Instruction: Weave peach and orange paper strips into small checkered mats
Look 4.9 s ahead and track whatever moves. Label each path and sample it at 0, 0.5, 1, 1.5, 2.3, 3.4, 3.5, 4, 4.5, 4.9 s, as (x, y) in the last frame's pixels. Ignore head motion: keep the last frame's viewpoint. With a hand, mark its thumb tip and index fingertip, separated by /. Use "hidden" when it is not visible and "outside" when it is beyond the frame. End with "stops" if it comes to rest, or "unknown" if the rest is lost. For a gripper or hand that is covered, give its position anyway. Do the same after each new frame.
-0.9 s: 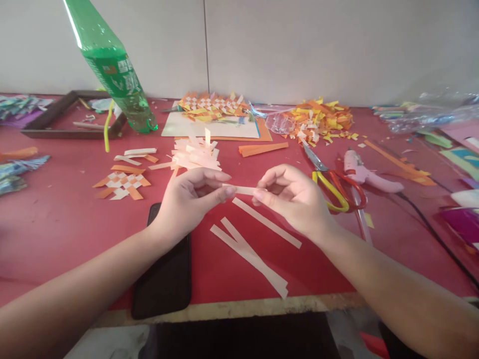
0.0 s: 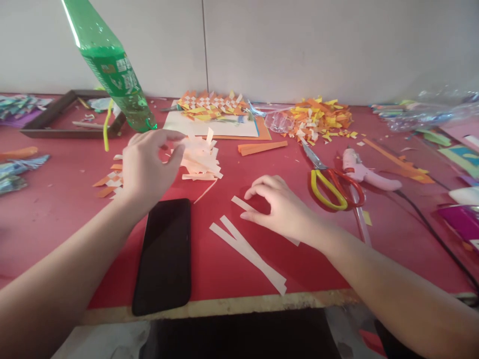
peach paper strip: (251, 209) (264, 228) (242, 197) (239, 191) (242, 187) hidden hidden hidden hidden hidden
peach paper strip: (251, 253) (251, 253) (251, 253) (251, 253) (251, 253) (256, 237) (258, 236) (251, 210) (241, 200) (236, 200)
peach paper strip: (246, 252) (246, 252) (246, 252) (246, 252) (246, 252) (250, 233) (255, 234) (254, 213) (255, 216) (250, 232)
left hand: (186, 147)/(188, 140) (246, 211)/(242, 200) (237, 190)/(234, 188) (229, 175)/(231, 183) (235, 182)/(227, 182) (224, 187)/(232, 177) (242, 215)/(240, 203) (241, 207)/(241, 192) (229, 193)/(233, 191) (226, 185)/(228, 183)
right hand: (242, 210)/(248, 202) (243, 211)/(248, 210) (248, 208)/(245, 214) (247, 195)/(259, 188) (253, 190)/(263, 182) (240, 228)/(241, 230) (242, 221)/(241, 224) (247, 202)/(243, 188) (251, 199)/(244, 191) (257, 206)/(234, 220)

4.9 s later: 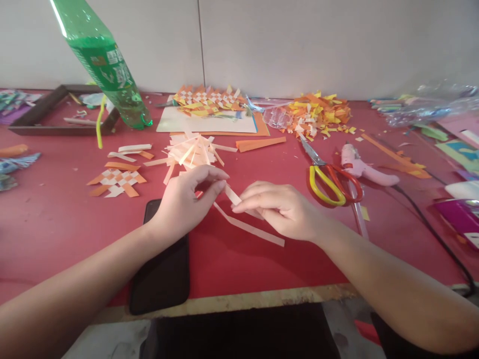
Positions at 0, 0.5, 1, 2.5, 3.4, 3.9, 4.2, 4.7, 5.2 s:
peach paper strip: (234, 197) (243, 191) (246, 198) hidden hidden hidden hidden hidden hidden
peach paper strip: (249, 228) (249, 228) (249, 228) (232, 213) (233, 183) (237, 196) (240, 183) (240, 193) (237, 181)
left hand: (224, 182)/(226, 180) (236, 182)/(234, 180) (243, 198)/(242, 186) (214, 182)/(231, 170) (219, 169)/(211, 162) (228, 174)/(221, 164) (233, 183)/(229, 179) (236, 189)/(230, 174) (223, 173)/(219, 166)
right hand: (256, 202)/(232, 218) (248, 194)/(259, 211) (244, 204)/(260, 194) (232, 213)/(233, 217) (247, 195)/(238, 190) (252, 225)/(245, 229) (245, 198)/(252, 202) (242, 198)/(252, 190) (250, 186)/(258, 179)

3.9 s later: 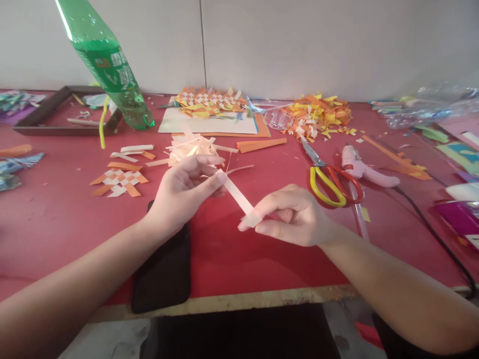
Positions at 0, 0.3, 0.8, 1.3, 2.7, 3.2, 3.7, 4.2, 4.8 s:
peach paper strip: (239, 196) (241, 184) (242, 193) (239, 182) hidden hidden hidden hidden hidden
pile of folded peach strips: (193, 150) (193, 150) (193, 150) (193, 150) (193, 150) (193, 140) (194, 152) (197, 153) (214, 138)
bundle of orange paper strips: (261, 145) (261, 145) (261, 145) (261, 145) (257, 150) (280, 122) (264, 176) (270, 188) (270, 187)
left hand: (229, 174)/(223, 165) (235, 183)/(231, 179) (238, 189)/(231, 175) (225, 174)/(220, 166) (245, 213)/(245, 183) (224, 167)/(235, 158) (188, 217)/(190, 191) (207, 194)/(190, 132) (225, 150)/(222, 109)
right hand: (253, 225)/(246, 229) (246, 199)/(253, 202) (243, 199)/(254, 191) (251, 187)/(259, 179) (259, 150)/(258, 146) (274, 124)/(273, 121) (255, 176)/(255, 170) (259, 188)/(260, 183) (259, 187)/(260, 181)

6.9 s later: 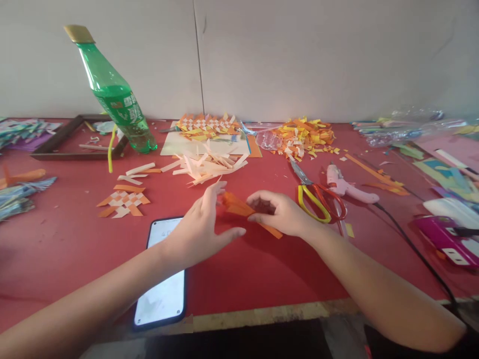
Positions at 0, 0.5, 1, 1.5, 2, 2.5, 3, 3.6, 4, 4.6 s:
bundle of orange paper strips: (251, 213) (239, 211) (270, 186) (276, 183) (279, 181) (270, 187) stops
orange paper strip: hidden hidden hidden hidden hidden (246, 209) (237, 229) (230, 215) (235, 213) (233, 206)
left hand: (240, 226)/(226, 187) (231, 208)/(227, 204) (227, 201)/(219, 192) (227, 203)/(222, 194) (227, 203)/(224, 196) (225, 192)/(227, 187) (225, 201)/(226, 192) (226, 192)/(228, 196) (237, 209)/(229, 204) (237, 211)/(231, 197)
right hand: (248, 217)/(248, 207) (249, 215)/(248, 206) (273, 187)/(275, 184) (286, 183)/(284, 185) (289, 179)/(284, 184) (254, 209)/(253, 202) (247, 227)/(231, 230) (241, 219)/(256, 217) (241, 219)/(252, 213) (246, 205)/(254, 207)

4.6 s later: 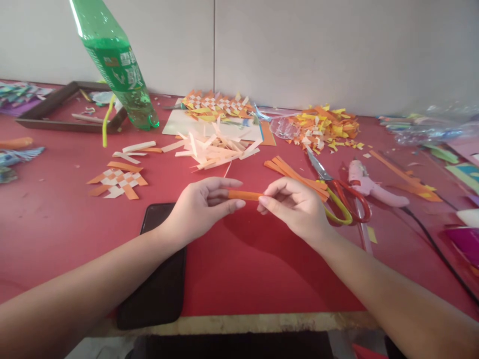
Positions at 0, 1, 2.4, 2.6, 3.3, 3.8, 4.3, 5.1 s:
pile of folded peach strips: (214, 149) (214, 149) (185, 129) (184, 137) (188, 146) stops
orange paper strip: (245, 195) (250, 194) (258, 171) stops
orange paper strip: hidden hidden hidden hidden hidden hidden (281, 185) (251, 204)
left hand: (248, 202)/(241, 186) (240, 188)/(235, 186) (218, 152)/(228, 152) (227, 163)/(236, 162) (248, 222)/(256, 222) (246, 216)/(251, 219) (248, 208)/(242, 192) (247, 205)/(241, 197)
right hand: (259, 196)/(267, 199) (261, 195)/(270, 194) (270, 181)/(266, 177) (290, 173)/(285, 168) (300, 173)/(292, 167) (300, 174)/(292, 176) (282, 186)/(279, 180) (262, 216)/(268, 222)

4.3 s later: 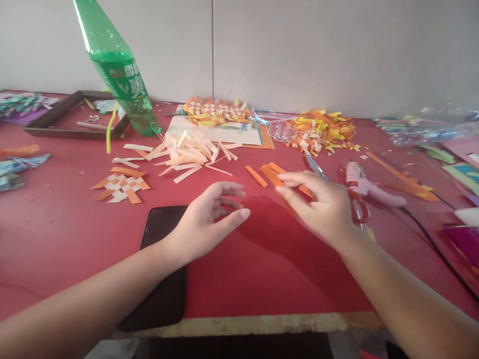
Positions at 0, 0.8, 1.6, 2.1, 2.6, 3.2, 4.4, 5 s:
bundle of orange paper strips: (291, 181) (291, 181) (291, 181) (291, 181) (291, 181) (291, 181) (297, 180) (303, 160)
orange paper strip: (279, 186) (250, 205) (251, 209) (251, 200) (250, 193) (267, 178) stops
left hand: (248, 210)/(242, 194) (247, 206)/(241, 199) (245, 201)/(239, 197) (239, 195)/(234, 194) (238, 192)/(232, 180) (237, 193)/(228, 173) (233, 193)/(230, 187) (231, 191)/(228, 185)
right hand: (281, 187)/(278, 182) (262, 217)/(268, 223) (258, 215)/(267, 207) (261, 205)/(271, 199) (271, 193)/(273, 193) (271, 189)/(275, 183) (295, 185)/(298, 183) (303, 173)/(307, 175)

